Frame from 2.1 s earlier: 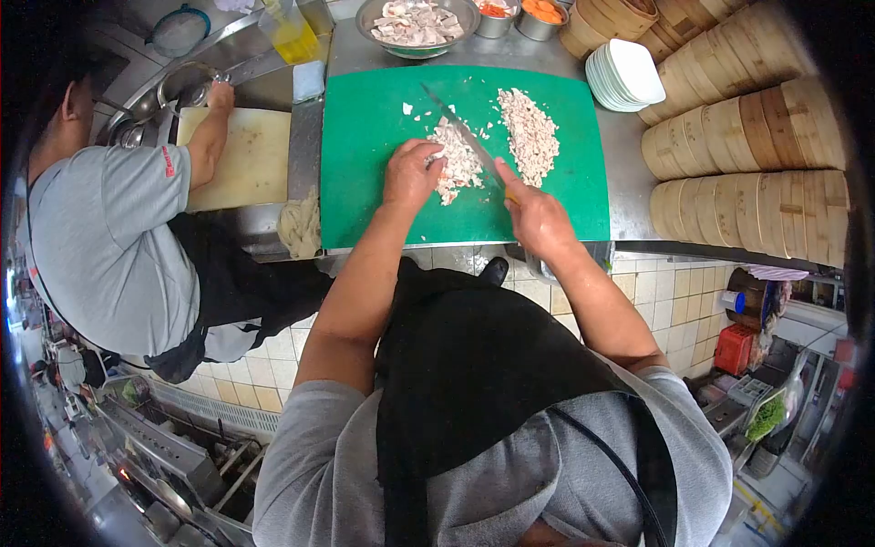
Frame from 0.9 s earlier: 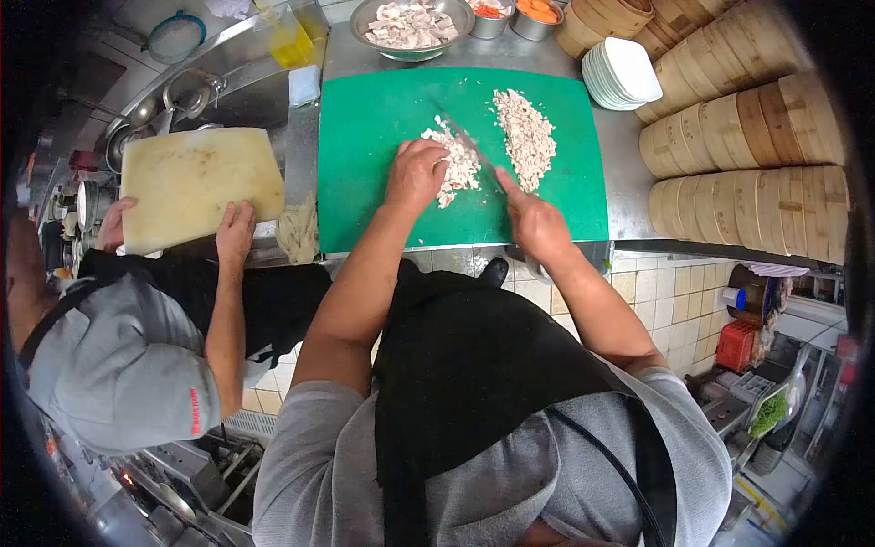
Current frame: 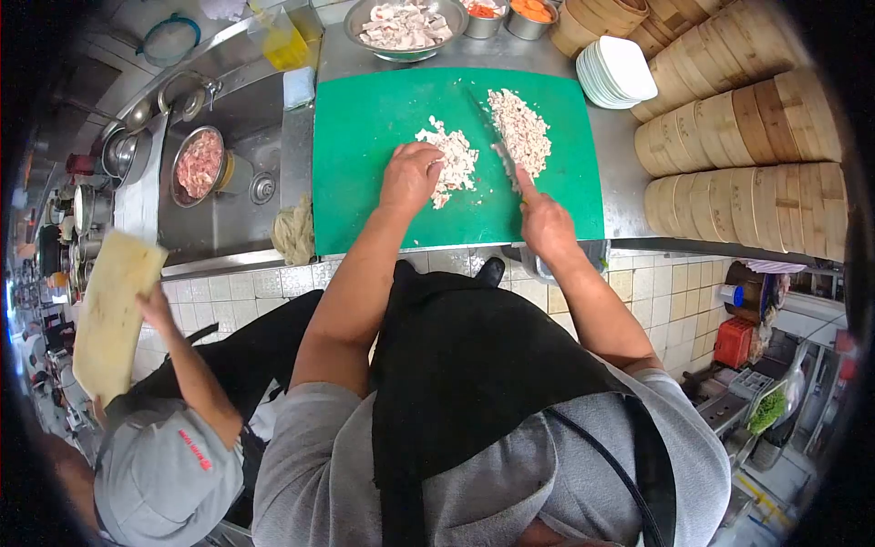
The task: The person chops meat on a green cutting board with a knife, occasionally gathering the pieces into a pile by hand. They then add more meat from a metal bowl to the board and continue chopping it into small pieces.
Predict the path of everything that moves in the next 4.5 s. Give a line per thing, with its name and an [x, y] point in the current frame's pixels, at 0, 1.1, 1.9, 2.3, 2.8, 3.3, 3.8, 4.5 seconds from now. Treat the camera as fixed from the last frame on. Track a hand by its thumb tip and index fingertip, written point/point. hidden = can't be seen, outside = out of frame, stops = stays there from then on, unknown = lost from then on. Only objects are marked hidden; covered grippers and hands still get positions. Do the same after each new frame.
long knife with yellow handle: [505, 153] [481, 157] [489, 160] [486, 168] [492, 165] [481, 155] [487, 150] [472, 152]
right hand: [526, 210]/[521, 167] [515, 216]/[505, 173] [525, 213]/[513, 172] [521, 222]/[510, 182] [511, 219]/[511, 175] [514, 213]/[504, 173] [517, 210]/[511, 168] [507, 211]/[498, 167]

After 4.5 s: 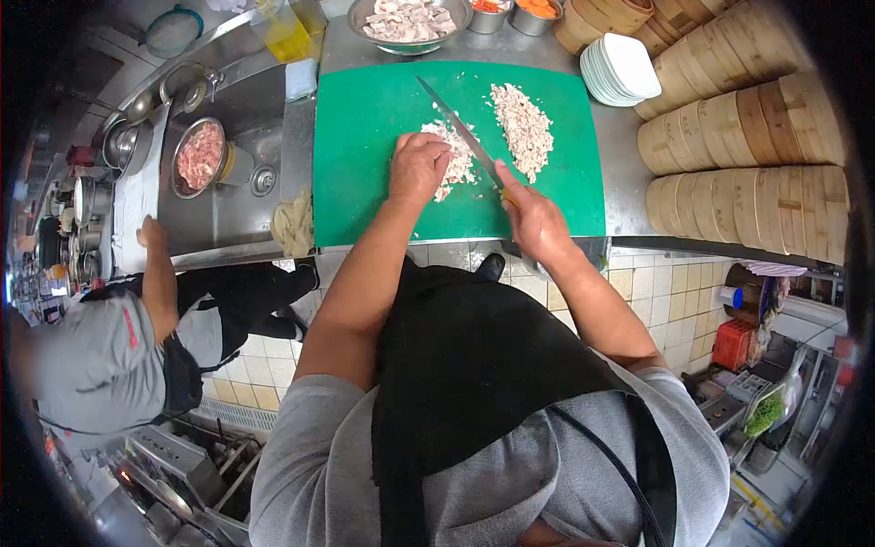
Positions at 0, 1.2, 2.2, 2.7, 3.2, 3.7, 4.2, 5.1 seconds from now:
long knife with yellow handle: [474, 145] [463, 161] [453, 163] [452, 149] [449, 153] [451, 158] [454, 158] [447, 158]
left hand: [449, 155]/[448, 147] [437, 160]/[437, 154] [429, 164]/[428, 158] [429, 168]/[429, 162] stops
right hand: [508, 205]/[500, 161] [497, 212]/[482, 172] [491, 212]/[474, 171] [490, 210]/[478, 165] [487, 211]/[476, 166] [490, 211]/[475, 169] [491, 210]/[476, 167] [484, 214]/[471, 171]

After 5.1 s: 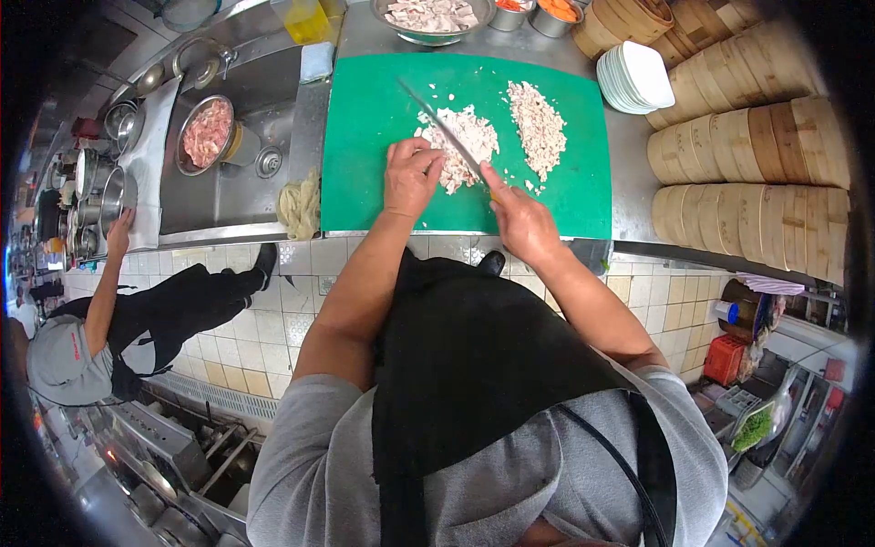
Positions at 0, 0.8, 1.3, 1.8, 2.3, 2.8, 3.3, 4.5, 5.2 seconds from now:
long knife with yellow handle: [462, 149] [454, 150] [458, 150] [469, 158] [525, 157] [516, 151] [482, 144] [450, 147] [445, 170]
left hand: [440, 163]/[440, 155] [431, 171]/[432, 165] [432, 170]/[431, 165] [450, 189]/[429, 145] [466, 196]/[428, 114] [493, 185]/[453, 120] [460, 145]/[451, 126] [439, 172]/[430, 160] [429, 180]/[427, 172]
right hand: [495, 208]/[485, 164] [491, 211]/[481, 168] [496, 208]/[483, 164] [505, 212]/[495, 169] [539, 214]/[546, 173] [526, 210]/[535, 167] [496, 203]/[501, 158] [484, 210]/[474, 164] [483, 216]/[466, 177]

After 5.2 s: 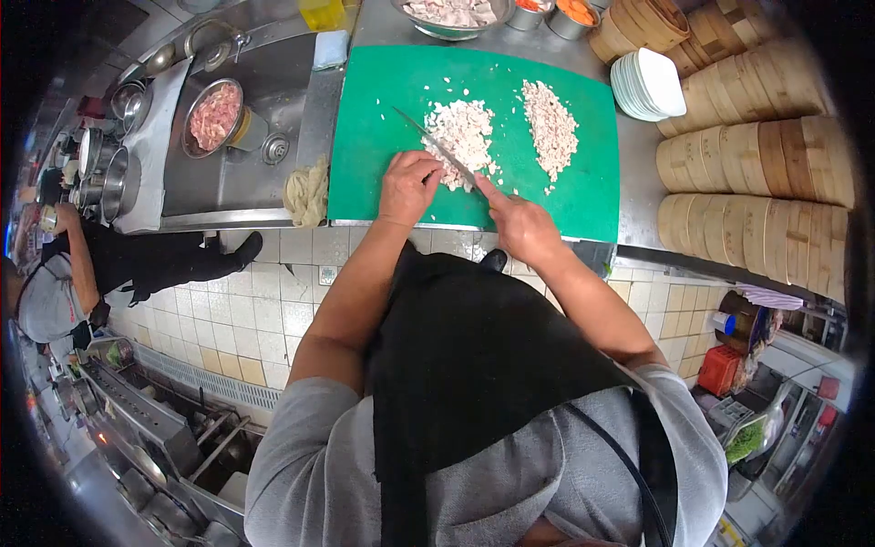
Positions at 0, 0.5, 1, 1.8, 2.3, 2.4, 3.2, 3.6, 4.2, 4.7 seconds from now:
long knife with yellow handle: [457, 164] [456, 164] [451, 169] [438, 194] [526, 147] [532, 151] [478, 141] [460, 157] [453, 162] [484, 133]
left hand: [440, 173]/[439, 165] [437, 173]/[437, 168] [434, 176]/[432, 169] [362, 160]/[357, 156] [464, 210]/[427, 136] [475, 190]/[439, 120] [458, 151]/[437, 126] [444, 165]/[440, 153] [435, 173]/[422, 158] [451, 164]/[442, 132]
right hand: [493, 212]/[478, 173] [495, 216]/[479, 175] [492, 222]/[476, 181] [490, 236]/[470, 197] [537, 200]/[543, 159] [543, 203]/[551, 163] [503, 204]/[505, 159] [494, 213]/[482, 172] [491, 214]/[474, 175] [511, 192]/[505, 147]

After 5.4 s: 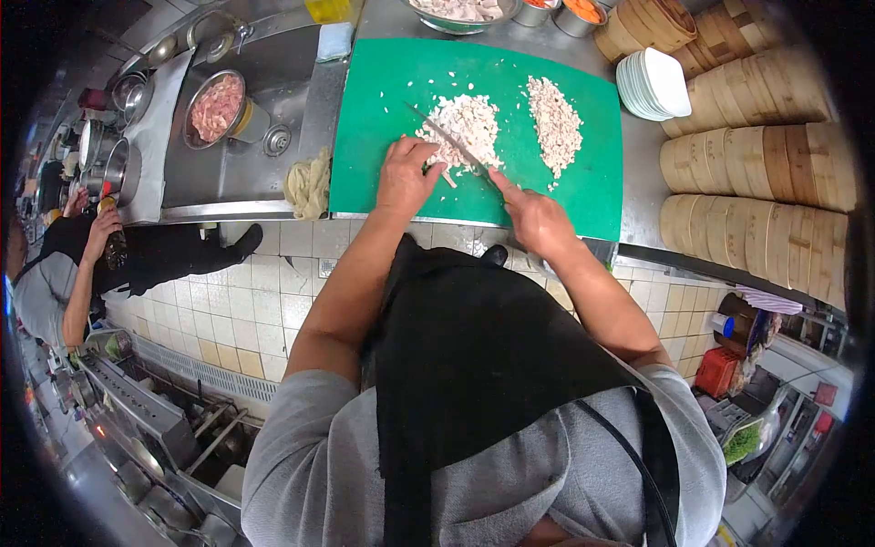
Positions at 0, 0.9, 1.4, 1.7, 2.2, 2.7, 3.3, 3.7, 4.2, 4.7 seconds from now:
long knife with yellow handle: [469, 156] [471, 152] [451, 164] [453, 163] [452, 175] [458, 166] [486, 145] [542, 159] [490, 151] [469, 128]
left hand: [440, 168]/[437, 154] [444, 171]/[432, 153] [430, 171]/[422, 162] [419, 174]/[416, 170] [405, 174]/[396, 173] [365, 168]/[354, 167] [469, 185]/[420, 108] [479, 158]/[442, 95] [477, 126]/[458, 96] [447, 137]/[445, 123]
right hand: [511, 211]/[494, 172] [508, 207]/[492, 166] [498, 222]/[480, 181] [500, 220]/[483, 180] [499, 228]/[481, 188] [505, 223]/[489, 181] [517, 197]/[506, 156] [544, 212]/[556, 176] [493, 200]/[506, 162] [494, 189]/[491, 142]

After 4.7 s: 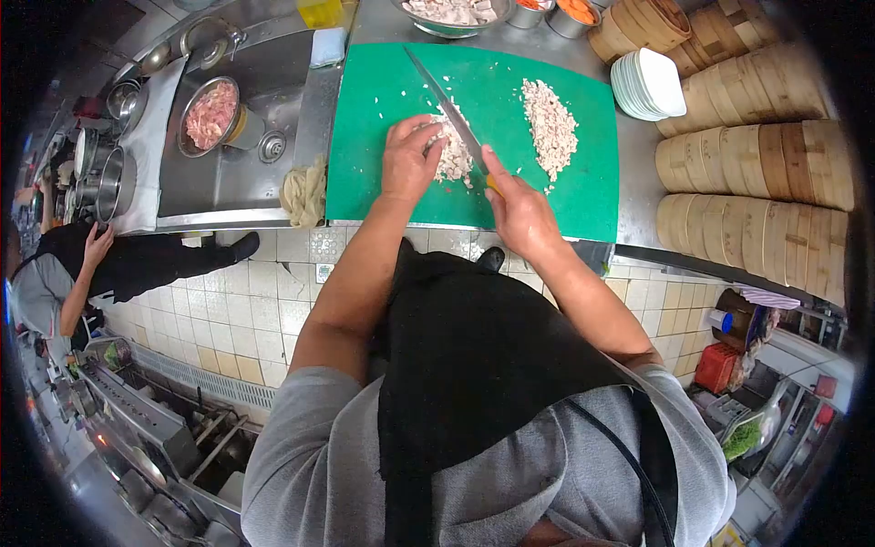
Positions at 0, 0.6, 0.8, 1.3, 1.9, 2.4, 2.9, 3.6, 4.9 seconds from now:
long knife with yellow handle: [465, 134] [470, 130] [464, 130] [447, 148] [434, 154] [428, 159] [424, 165] [465, 143] [409, 172]
left hand: [443, 142]/[440, 129] [439, 154]/[436, 147] [441, 155]/[437, 146] [431, 162]/[430, 156] [418, 169]/[417, 162] [406, 174]/[404, 168] [393, 178]/[392, 172] [453, 199]/[399, 120] [331, 119]/[340, 106]
right hand: [491, 194]/[487, 148] [499, 189]/[493, 145] [498, 192]/[489, 148] [486, 201]/[471, 161] [478, 212]/[462, 170] [477, 217]/[459, 175] [477, 220]/[457, 178] [512, 197]/[492, 158] [438, 232]/[433, 182]

